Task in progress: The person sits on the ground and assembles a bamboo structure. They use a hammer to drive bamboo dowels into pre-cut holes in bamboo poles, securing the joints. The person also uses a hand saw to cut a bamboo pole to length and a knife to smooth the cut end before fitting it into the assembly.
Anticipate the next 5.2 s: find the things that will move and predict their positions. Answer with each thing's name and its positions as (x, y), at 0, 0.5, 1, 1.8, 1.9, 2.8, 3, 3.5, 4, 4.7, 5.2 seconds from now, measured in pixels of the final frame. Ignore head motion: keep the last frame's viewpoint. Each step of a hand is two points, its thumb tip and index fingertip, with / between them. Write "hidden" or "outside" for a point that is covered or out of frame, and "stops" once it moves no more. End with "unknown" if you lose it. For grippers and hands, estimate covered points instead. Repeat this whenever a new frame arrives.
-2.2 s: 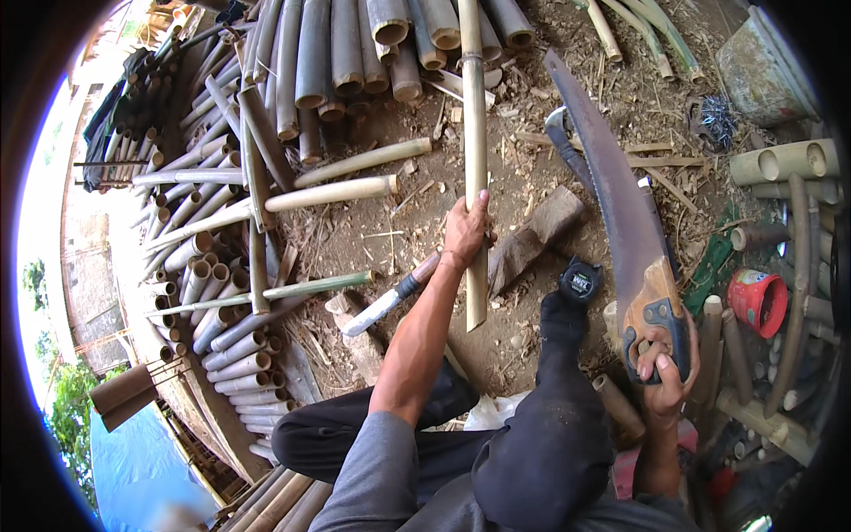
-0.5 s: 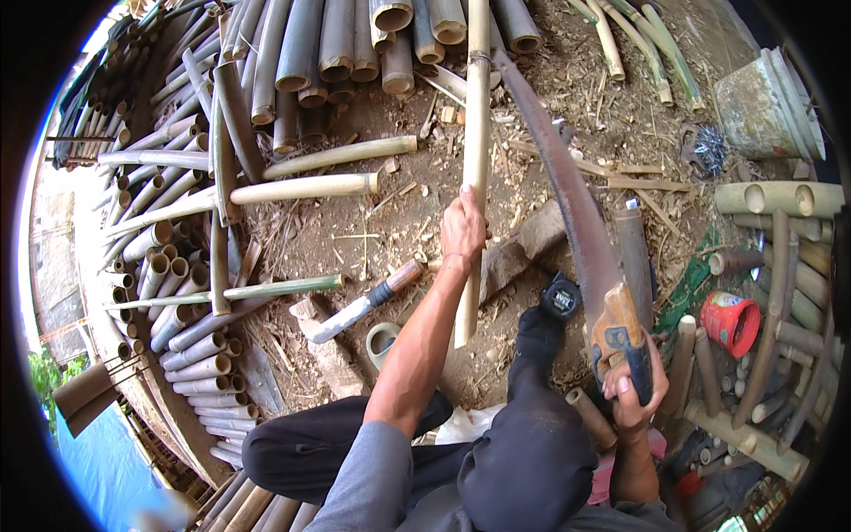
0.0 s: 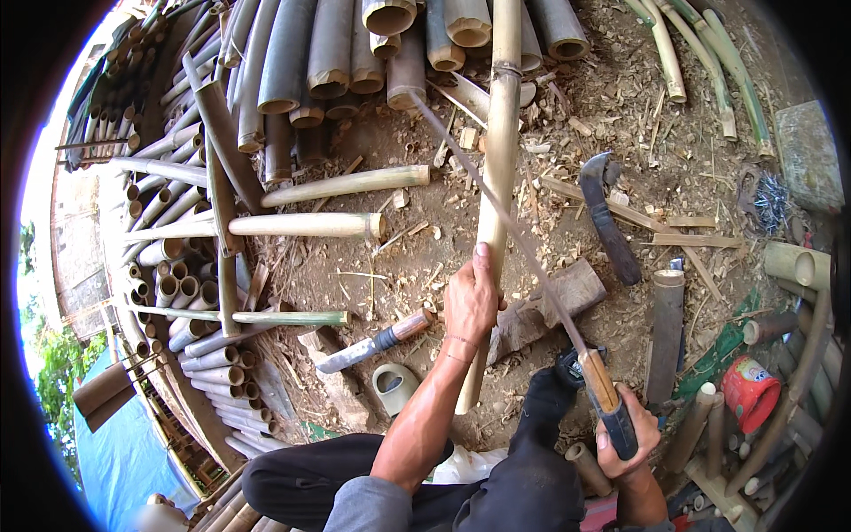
hand saw with wooden handle: (543, 279) (524, 298) (535, 312) (521, 278) (538, 298) (517, 269) (549, 312) (548, 310) (533, 283) (546, 313) (562, 328)
long pale bamboo pole: (501, 140) (499, 138) (499, 141) (510, 146) (508, 144) (506, 146) (503, 146) (503, 157) (508, 155) (499, 156) (504, 161)
right hand: (604, 435)/(620, 385) (593, 444)/(605, 397) (604, 443)/(610, 408) (586, 399)/(592, 355) (598, 420)/(605, 378) (580, 391)/(587, 349) (600, 436)/(612, 402) (599, 431)/(608, 394) (584, 406)/(594, 364) (598, 434)/(611, 400) (607, 455)/(620, 419)

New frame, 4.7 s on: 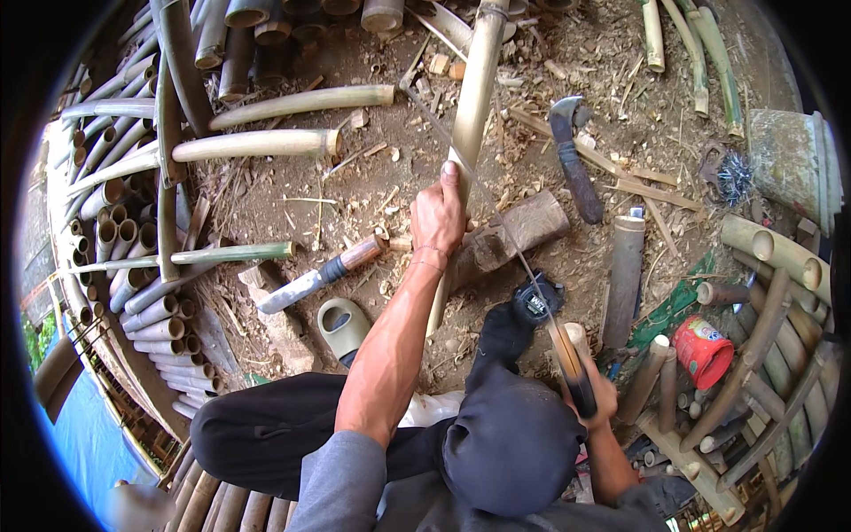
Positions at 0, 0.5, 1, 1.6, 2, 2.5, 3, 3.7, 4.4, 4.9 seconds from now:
hand saw with wooden handle: (513, 242) (529, 260) (517, 252) (481, 166) (499, 229) (504, 248) (513, 278) (457, 151) (502, 257) (490, 247)
long pale bamboo pole: (477, 82) (482, 88) (476, 96) (493, 80) (470, 68) (461, 69) (461, 66) (490, 54) (469, 67) (461, 69)
left hand: (449, 159)/(460, 199) (448, 162)/(462, 199) (452, 164)/(463, 199) (461, 165)/(465, 195) (439, 167)/(440, 204) (431, 167)/(435, 199) (418, 169)/(419, 199) (440, 174)/(447, 204) (426, 174)/(440, 203) (418, 171)/(435, 205)
right hand: (566, 373)/(581, 336) (576, 395)/(589, 358) (573, 379)/(585, 343) (532, 289)/(545, 239) (555, 352)/(569, 310) (564, 379)/(577, 339) (564, 390)/(577, 352) (513, 271)/(524, 226) (557, 376)/(569, 344) (552, 366)/(562, 331)

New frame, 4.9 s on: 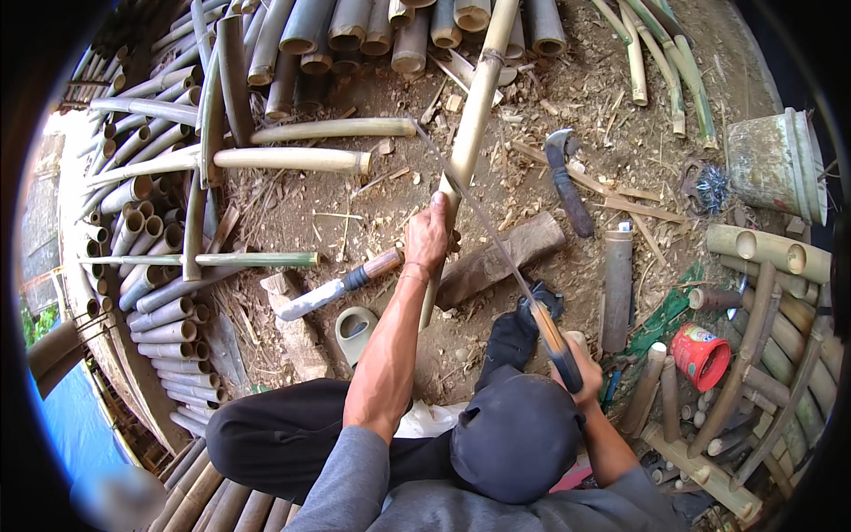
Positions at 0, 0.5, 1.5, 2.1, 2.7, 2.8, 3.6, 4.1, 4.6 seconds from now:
hand saw with wooden handle: (503, 250) (491, 218) (687, 324) (682, 290) stops
long pale bamboo pole: (479, 106) (494, 95) (526, 7) outside stops
short angle-cut bamboo piece: hidden hidden (493, 310) (493, 310) (485, 321) (483, 320) (476, 328) stops
long bamboo pole with crosspiece: (223, 158) (223, 158) (223, 158) (223, 158) (229, 155) (224, 157) (201, 219) (198, 290) (327, 274)
left hand: (442, 190)/(453, 224) (438, 188)/(458, 224) (478, 109)/(471, 146) (376, 171)/(369, 184) (263, 154)/(279, 163) (268, 149)/(281, 152) (262, 201)/(267, 202) (271, 250)/(277, 249) (440, 263)/(435, 256)
right hand: (559, 359)/(567, 326) (542, 329)/(550, 292) (652, 380)/(677, 367) (622, 354)/(641, 327) (535, 303)/(526, 283) (535, 305)/(526, 283) (462, 314)/(487, 242) (411, 313)/(411, 267) (546, 303)/(555, 282)

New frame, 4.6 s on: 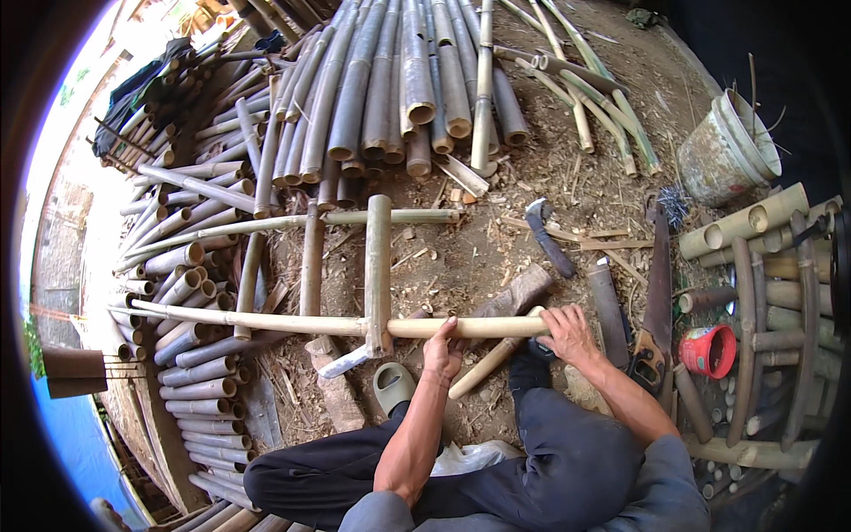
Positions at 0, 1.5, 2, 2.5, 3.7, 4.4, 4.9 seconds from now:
short angle-cut bamboo piece: (487, 364) (494, 269) (530, 291) (510, 257) (504, 274) (501, 276) (504, 281)
long bamboo pole with crosspiece: (366, 326) (418, 338) (428, 327) (428, 327) (434, 330) (436, 329) (447, 327)
left hand: (452, 319)/(448, 318) (443, 258)/(452, 265) (504, 294)/(513, 260) (495, 260)/(508, 247) (457, 256)/(456, 258) (460, 254)/(458, 253) (454, 216)/(469, 230)
right hand: (541, 335)/(544, 316) (509, 295)/(512, 272) (529, 268)/(515, 277) (600, 254)/(584, 254) (531, 317)/(529, 295) stops

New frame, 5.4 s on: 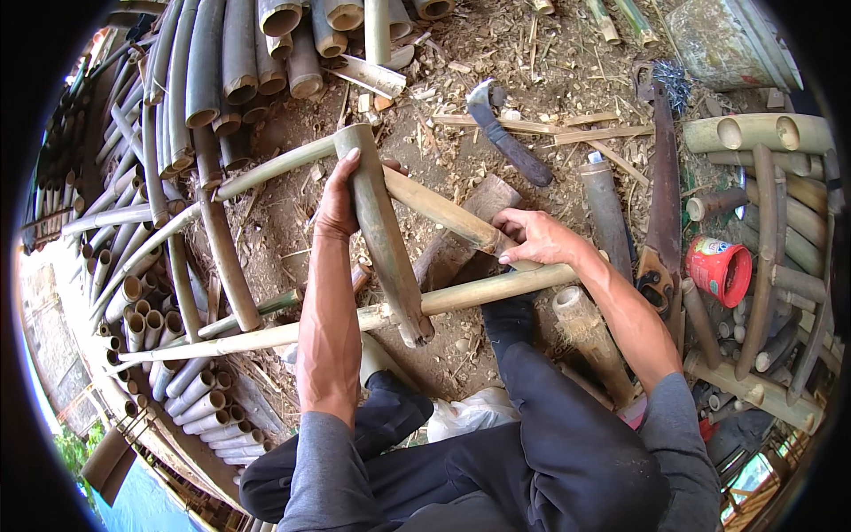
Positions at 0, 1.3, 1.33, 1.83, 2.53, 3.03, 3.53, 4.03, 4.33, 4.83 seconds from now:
short angle-cut bamboo piece: (449, 215) (528, 152) (528, 144) (471, 317) (273, 445) (307, 437) (302, 442) (303, 437) stops
long bamboo pole with crosspiece: (372, 317) (332, 258) (318, 247) (299, 145) stops
long knife with wooden handle: (360, 277) (360, 277) (360, 277) (360, 277) (360, 277) (317, 337) (304, 434) (303, 424) (298, 426) (299, 379)
left hand: (353, 149)/(394, 161) (286, 78)/(300, 95) (268, 69)/(274, 88) (406, 318)/(404, 272) (291, 470)/(290, 461) (325, 471)/(319, 448) (317, 467)/(316, 458) (323, 467)/(318, 454) (325, 468)/(319, 456) (318, 464)/(317, 453)
right hand: (503, 263)/(494, 225) (560, 229)/(554, 191) (563, 227)/(554, 189) (504, 331)/(478, 308) (423, 277)/(366, 252) (362, 328)/(353, 312) (333, 415)/(324, 400) (338, 418)/(329, 400) (335, 426)/(325, 411) (336, 385)/(335, 369)

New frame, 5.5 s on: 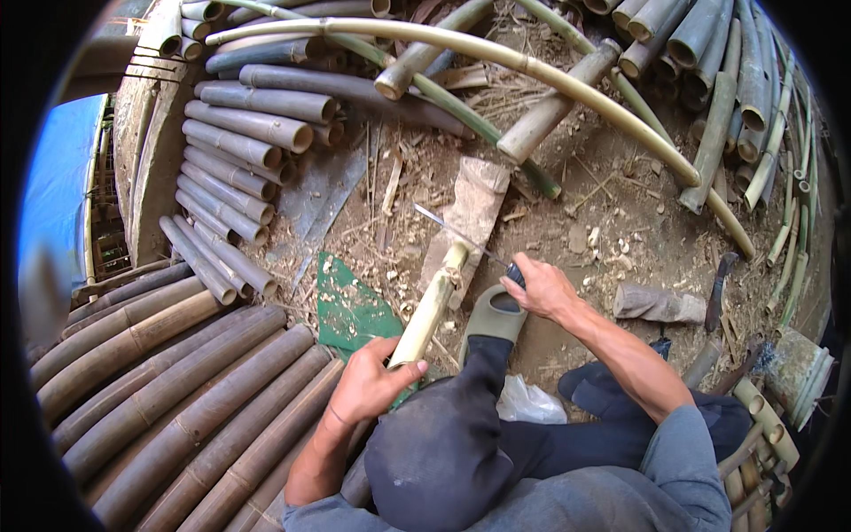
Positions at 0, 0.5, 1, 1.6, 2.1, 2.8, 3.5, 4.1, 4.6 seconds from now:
short angle-cut bamboo piece: (429, 306) (430, 299) (430, 292) (426, 282) (433, 283) (436, 278) (431, 277) (427, 297) (446, 293)
long knife with wooden handle: (479, 247) (401, 318) (434, 277) (419, 292) (442, 256) (441, 250) (387, 320) (471, 233) (455, 269)
left hand: (421, 367)/(412, 350) (433, 355)/(425, 336) (431, 356)/(429, 343) (418, 336)/(422, 327) (424, 338)/(425, 328) (421, 335)/(421, 327) (424, 340)/(425, 327) (413, 352)/(420, 340) (437, 347)/(440, 332)
right hand: (507, 280)/(520, 266) (462, 332)/(470, 307) (461, 322)/(475, 302) (458, 312)/(473, 294) (471, 295)/(484, 282) (471, 293)/(487, 278) (463, 307)/(473, 292) (502, 266)/(513, 254) (484, 303)/(496, 293)

